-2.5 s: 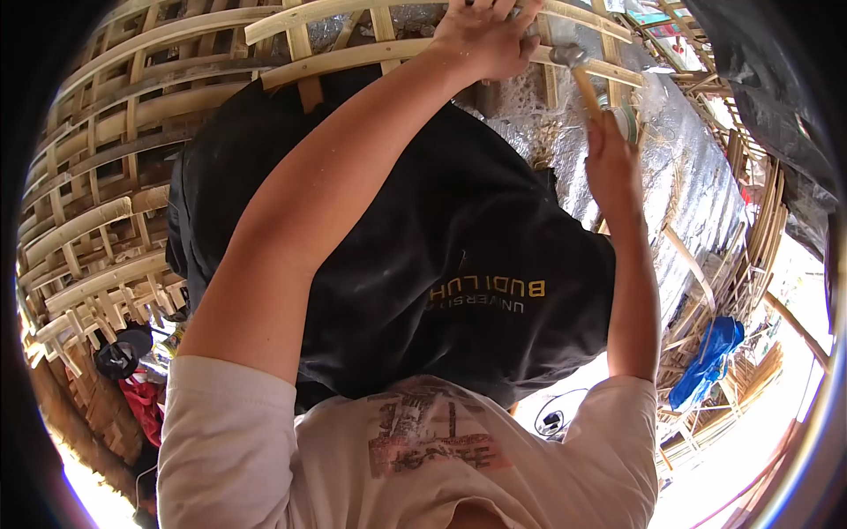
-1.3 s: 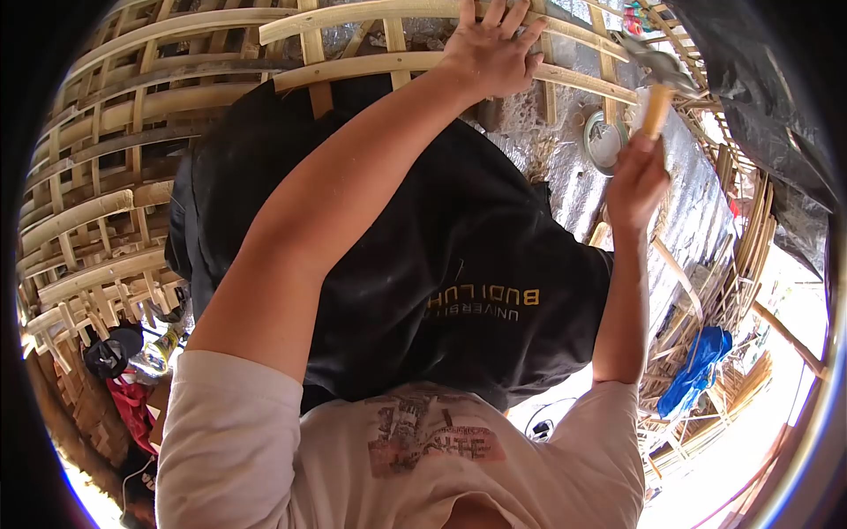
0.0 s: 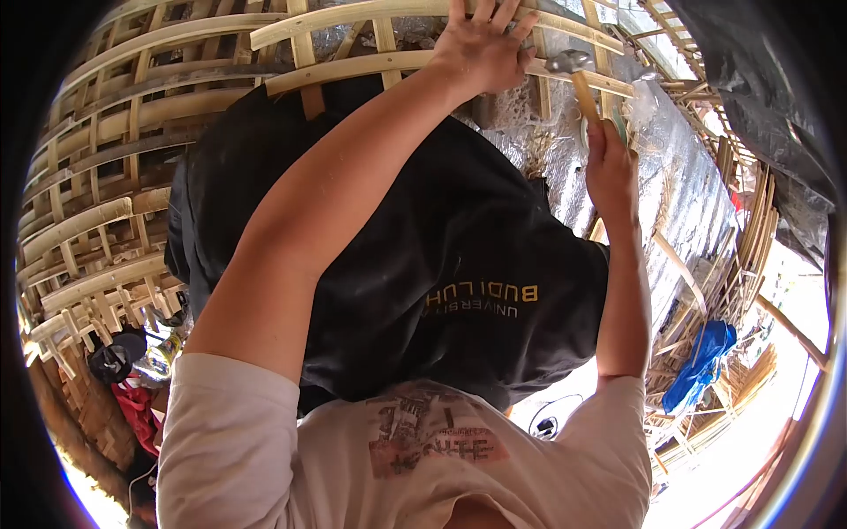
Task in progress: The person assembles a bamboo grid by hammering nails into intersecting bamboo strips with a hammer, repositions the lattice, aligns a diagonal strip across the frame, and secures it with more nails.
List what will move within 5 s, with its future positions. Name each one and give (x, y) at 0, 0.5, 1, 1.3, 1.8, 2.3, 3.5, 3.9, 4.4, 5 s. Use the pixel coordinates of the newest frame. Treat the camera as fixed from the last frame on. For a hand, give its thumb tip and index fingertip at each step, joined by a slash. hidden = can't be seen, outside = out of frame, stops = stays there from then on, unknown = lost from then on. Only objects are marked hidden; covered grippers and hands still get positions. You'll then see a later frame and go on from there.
ball-peen hammer with wooden handle: (586, 103) (587, 102) (594, 106) (655, 119) (637, 106) (581, 106) (583, 106) (619, 135) (627, 164) (606, 180)
bamboo lattice grid: (430, 8) (430, 14) (430, 13) (422, 20) (422, 15) (425, 0) outside outside outside outside
left hand: (533, 46)/(530, 1) (531, 47)/(531, 2) (531, 47)/(527, 3) (530, 49)/(526, 5) (533, 48)/(529, 3) (532, 49)/(531, 2) (514, 17)/outside (515, 12)/outside (521, 10)/outside (520, 11)/outside
right hand: (597, 122)/(595, 128) (598, 123)/(597, 128) (600, 126)/(600, 133) (635, 127)/(621, 135) (627, 124)/(616, 133) (582, 125)/(582, 128) (583, 126)/(586, 127) (625, 138)/(610, 165) (613, 172)/(609, 166) (597, 181)/(593, 177)

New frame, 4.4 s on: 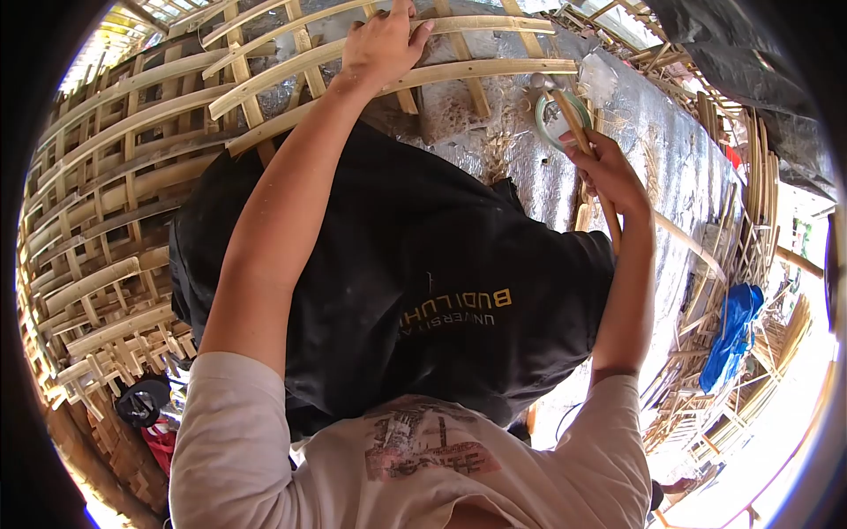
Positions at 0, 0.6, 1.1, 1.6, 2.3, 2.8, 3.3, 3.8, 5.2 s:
ball-peen hammer with wooden handle: (580, 139) (564, 162) (555, 142) (546, 142) (553, 134) (566, 139) (557, 153) (556, 153) (645, 259)
bamboo lattice grid: (371, 13) (370, 13) (369, 14) (369, 13) (367, 3) (389, 2) (377, 2) outside (361, 7)
left hand: (428, 23)/(405, 9) (427, 23)/(407, 11) (424, 21)/(398, 8) (422, 17)/(398, 10) (409, 9)/(388, 3) (418, 19)/(393, 7) (421, 19)/(406, 7) (422, 26)/(404, 4) (203, 421)/(195, 399)
right hand: (565, 151)/(564, 147) (553, 165)/(552, 163) (543, 134)/(538, 146) (534, 141)/(533, 146) (544, 134)/(549, 130) (552, 139)/(563, 124) (544, 164)/(552, 144) (543, 167)/(550, 145) (649, 282)/(657, 269)

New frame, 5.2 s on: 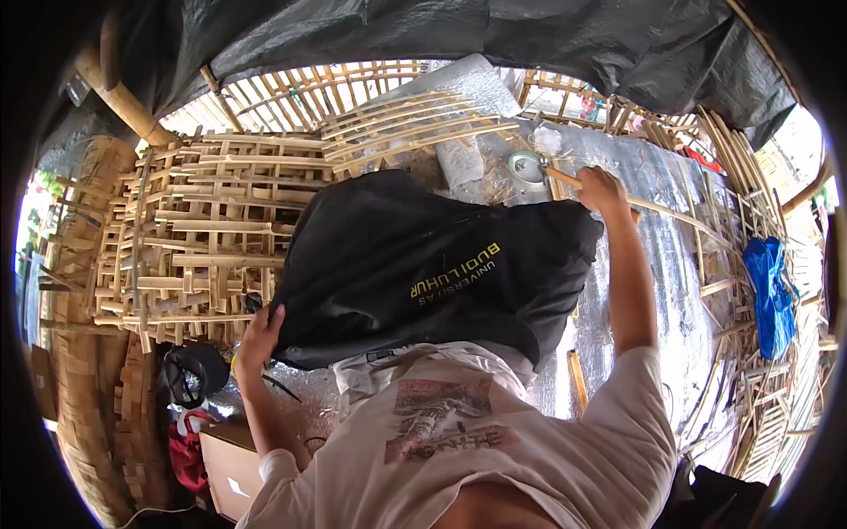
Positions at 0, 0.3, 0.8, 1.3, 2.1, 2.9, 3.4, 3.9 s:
ball-peen hammer with wooden handle: (569, 180) (612, 237) (644, 230) (573, 155) (546, 179) (542, 181) (538, 174) (505, 169)
bamboo lattice grid: (404, 123) (404, 123) (404, 123) (404, 123) (413, 117) (404, 117) (428, 80) (432, 79)
left hand: (282, 304)/(278, 303) (291, 293)/(281, 293) (356, 198)/(350, 185) (429, 167)/(420, 161) (412, 124)/(403, 128) (416, 131)/(403, 141) (430, 106)/(424, 114) (435, 108)/(431, 116)
right hand: (580, 191)/(583, 184) (605, 247)/(613, 250) (655, 229)/(638, 214) (581, 138)/(581, 141) (552, 162)/(550, 166) (545, 166)/(544, 169) (540, 157)/(537, 165) (499, 150)/(493, 156)

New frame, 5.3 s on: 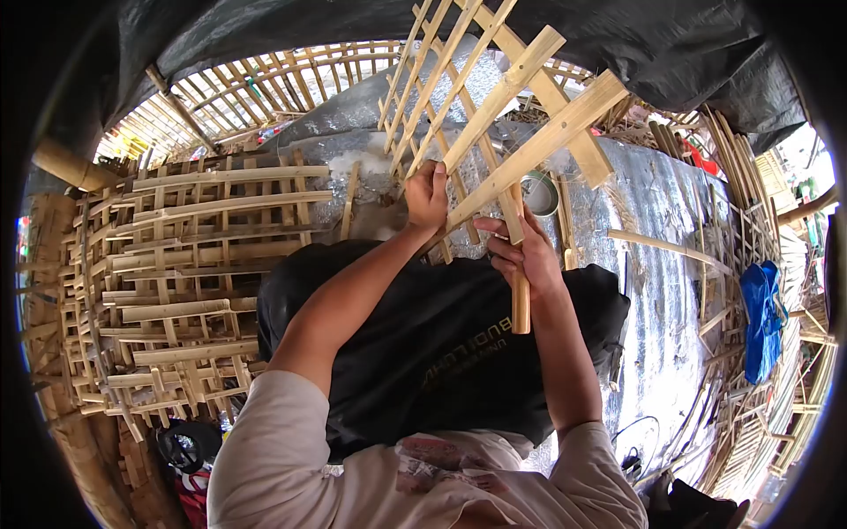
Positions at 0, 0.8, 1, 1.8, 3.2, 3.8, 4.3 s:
ball-peen hammer with wooden handle: (519, 258) (483, 251) (449, 251) (398, 241) (485, 201) (483, 216) (454, 234)
bamboo lattice grid: (457, 99) (417, 90) (383, 91) (333, 117) (336, 134) (333, 135) (329, 130)
left hand: (441, 165)/(442, 181) (357, 116)/(380, 113) (337, 99)/(371, 89) (340, 114)/(355, 105) (332, 99)/(333, 112) (331, 102)/(329, 118) (322, 103)/(319, 120)
right hand: (516, 208)/(501, 193) (481, 207)/(472, 203) (438, 213)/(436, 210) (372, 229)/(393, 225) (480, 240)/(487, 226) (469, 253)/(480, 238) (455, 268)/(464, 260)

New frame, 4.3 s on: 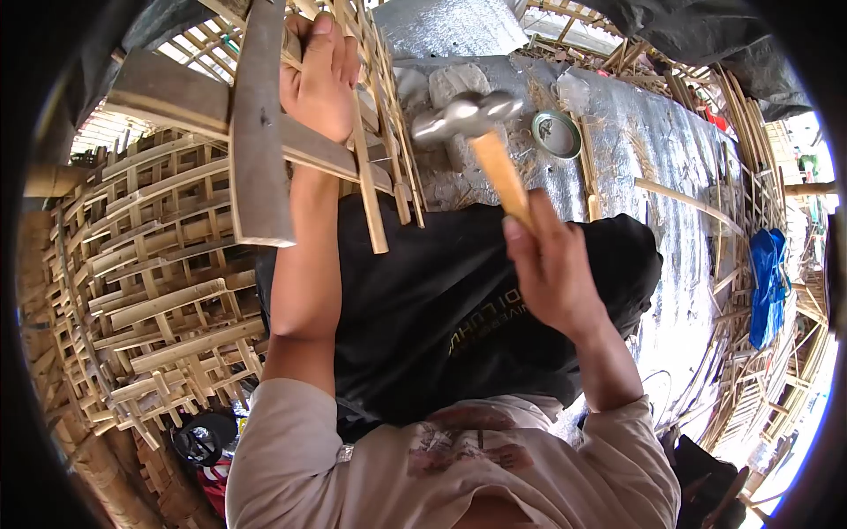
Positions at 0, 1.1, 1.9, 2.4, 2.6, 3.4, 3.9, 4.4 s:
ball-peen hammer with wooden handle: (506, 185) (464, 216) (465, 236) (487, 217) (533, 216) (538, 215) (461, 233) (455, 238)
bamboo lattice grid: (331, 60) (333, 60) (341, 63) (353, 70) stops
right hand: (508, 227)/(519, 217) (459, 245)/(462, 249) (470, 250)/(464, 265) (479, 233)/(480, 254) (505, 226)/(498, 240) (540, 226)/(514, 238) (455, 254)/(459, 264) (456, 255)/(455, 274)

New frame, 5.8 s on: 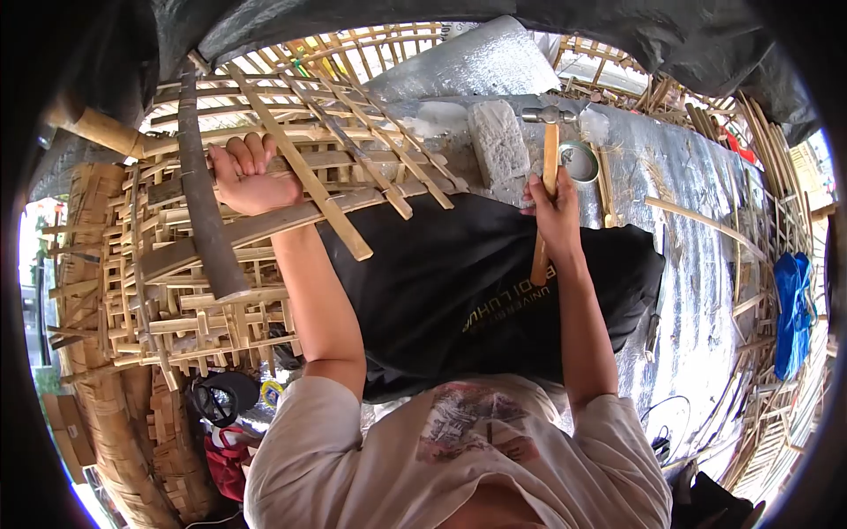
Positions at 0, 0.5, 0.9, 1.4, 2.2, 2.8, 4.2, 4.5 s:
ball-peen hammer with wooden handle: (548, 179) (534, 155) (537, 123) (566, 145) (594, 139) (591, 143) (611, 139) (609, 142)
bamboo lattice grid: (298, 132) (266, 125) (340, 96) (432, 82) (500, 106) (498, 113) (517, 110) (515, 119)
left hand: (210, 147)/(228, 170) (182, 173)/(207, 184) (216, 146)/(248, 173) (355, 59)/(368, 85) (434, 112)/(441, 124) (450, 155)/(434, 146) (446, 127)/(427, 132) (469, 137)/(438, 115)
right hand: (532, 174)/(537, 180) (516, 155)/(527, 161) (519, 109)/(524, 114) (550, 120)/(552, 128) (583, 134)/(592, 126) (583, 139)/(590, 132) (602, 132)/(611, 126) (599, 139)/(607, 134)

